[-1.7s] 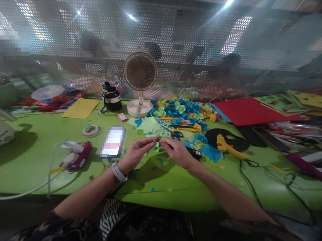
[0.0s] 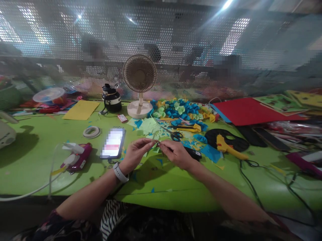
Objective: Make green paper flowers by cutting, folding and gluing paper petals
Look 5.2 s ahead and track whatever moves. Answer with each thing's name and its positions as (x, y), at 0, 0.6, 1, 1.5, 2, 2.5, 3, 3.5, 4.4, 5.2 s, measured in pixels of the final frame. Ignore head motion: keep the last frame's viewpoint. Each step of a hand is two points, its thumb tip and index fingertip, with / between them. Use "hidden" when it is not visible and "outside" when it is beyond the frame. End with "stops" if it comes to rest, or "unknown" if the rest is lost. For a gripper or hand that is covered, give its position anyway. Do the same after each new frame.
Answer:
blue pen: (159, 145) (159, 145) (164, 146) (159, 143) (162, 147) (160, 146) (162, 149) (163, 151) (165, 175) (165, 175)
light green paper flower: (156, 144) (155, 144) (155, 145) (155, 143) (155, 146) (156, 146) (156, 146) (139, 128) (158, 152) (154, 164)
left hand: (155, 143)/(155, 142) (155, 143)/(155, 142) (154, 143)/(153, 144) (155, 144)/(155, 143) (155, 146)/(154, 145) (156, 147)/(155, 146) (156, 149)/(156, 148) (140, 131)/(139, 130) (157, 155)/(158, 152) (151, 147)/(152, 146)
right hand: (159, 146)/(160, 152) (160, 147)/(157, 146) (158, 150)/(156, 146) (160, 146)/(156, 146) (159, 148)/(156, 146) (159, 149)/(156, 148) (157, 151)/(155, 153) (157, 154)/(159, 156) (162, 154)/(157, 151) (157, 164)/(157, 164)

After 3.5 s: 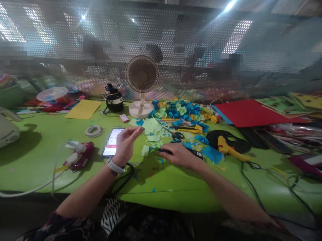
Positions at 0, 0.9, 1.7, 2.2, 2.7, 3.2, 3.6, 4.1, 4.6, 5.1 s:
blue pen: (164, 151) (166, 175) stops
yellow hot glue gun: (229, 149) (229, 149) (229, 149) (229, 149) (229, 149) (229, 149) (229, 149) (227, 148) (226, 147) (250, 126)
light green paper flower: (141, 128) (159, 151) (155, 164) stops
left hand: (142, 130)/(141, 130) (159, 155)/(160, 152) (153, 147)/(153, 146) (154, 144)/(153, 146) (157, 145)/(154, 147) (155, 147)/(156, 147) (160, 148)/(158, 148) (157, 144)/(155, 145) (159, 147)/(156, 148) (158, 146)/(155, 148)
right hand: (158, 154)/(161, 156) (163, 154)/(158, 151) (158, 164)/(158, 164) (169, 142)/(167, 139) (167, 143)/(164, 143) (167, 143)/(164, 144) (167, 141)/(165, 143) (196, 137)/(194, 135) (231, 154)/(230, 147) (233, 131)/(239, 130)

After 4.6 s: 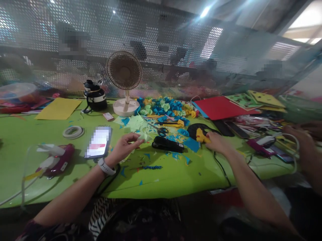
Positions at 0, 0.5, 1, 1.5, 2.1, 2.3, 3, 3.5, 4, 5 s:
yellow hot glue gun: (203, 137) (218, 117) (157, 125) (151, 132) (151, 130) (151, 130) (151, 131) (151, 131) (152, 132) (202, 131)
light green paper flower: (145, 137) (145, 137) (141, 135) (136, 134) (133, 130) stops
left hand: (144, 142)/(142, 143) (143, 141)/(141, 143) (140, 137)/(139, 139) (138, 134)/(136, 138) (134, 131)/(132, 132) (134, 131)/(132, 133) (133, 132)/(132, 135) (134, 132)/(132, 135) (133, 131)/(132, 134) (133, 129)/(132, 132)
right hand: (207, 143)/(206, 137) (206, 122)/(211, 121) (154, 133)/(152, 131) (146, 140)/(149, 140) (147, 137)/(150, 137) (147, 137)/(150, 136) (146, 137)/(147, 135) (147, 138)/(147, 134) (147, 140)/(146, 135) (198, 137)/(203, 134)

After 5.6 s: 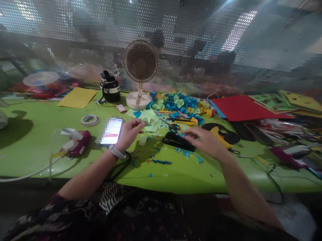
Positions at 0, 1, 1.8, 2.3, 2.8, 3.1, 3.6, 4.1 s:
light green paper flower: (154, 153) (154, 139) (158, 129) (155, 133) stops
light green paper flower: (147, 123) (155, 132) (158, 129) (155, 133) stops
left hand: (147, 123)/(145, 125) (156, 131)/(154, 134) (156, 134)/(152, 132) (153, 131)/(149, 131) (154, 132)/(150, 131) (155, 133)/(151, 132) (154, 132)/(150, 131) (153, 130)/(149, 130)
right hand: (186, 137)/(184, 136) (154, 140)/(155, 141) (155, 137)/(158, 137) (157, 135)/(158, 134) stops

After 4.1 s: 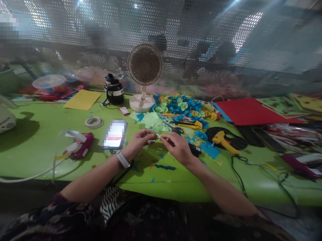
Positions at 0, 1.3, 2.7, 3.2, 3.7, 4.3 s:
left hand: (156, 134)/(152, 133) (158, 136)/(153, 134) (161, 140)/(158, 141) (160, 139)/(157, 141) (160, 142)/(159, 142) (160, 143)/(160, 144)
right hand: (163, 139)/(160, 138) (159, 141)/(159, 141) (161, 141)/(161, 142) (161, 141)/(162, 141) (165, 140)/(166, 134) (166, 140)/(165, 136)

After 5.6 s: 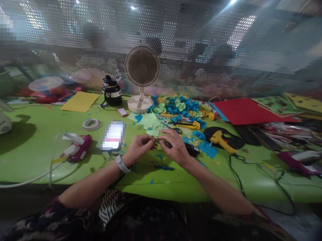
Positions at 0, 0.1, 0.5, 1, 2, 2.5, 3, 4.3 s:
right hand: (161, 141)/(158, 139) (161, 141)/(158, 140) (161, 142)/(158, 138) (162, 140)/(160, 135) (164, 139)/(163, 133) (164, 141)/(163, 137) stops

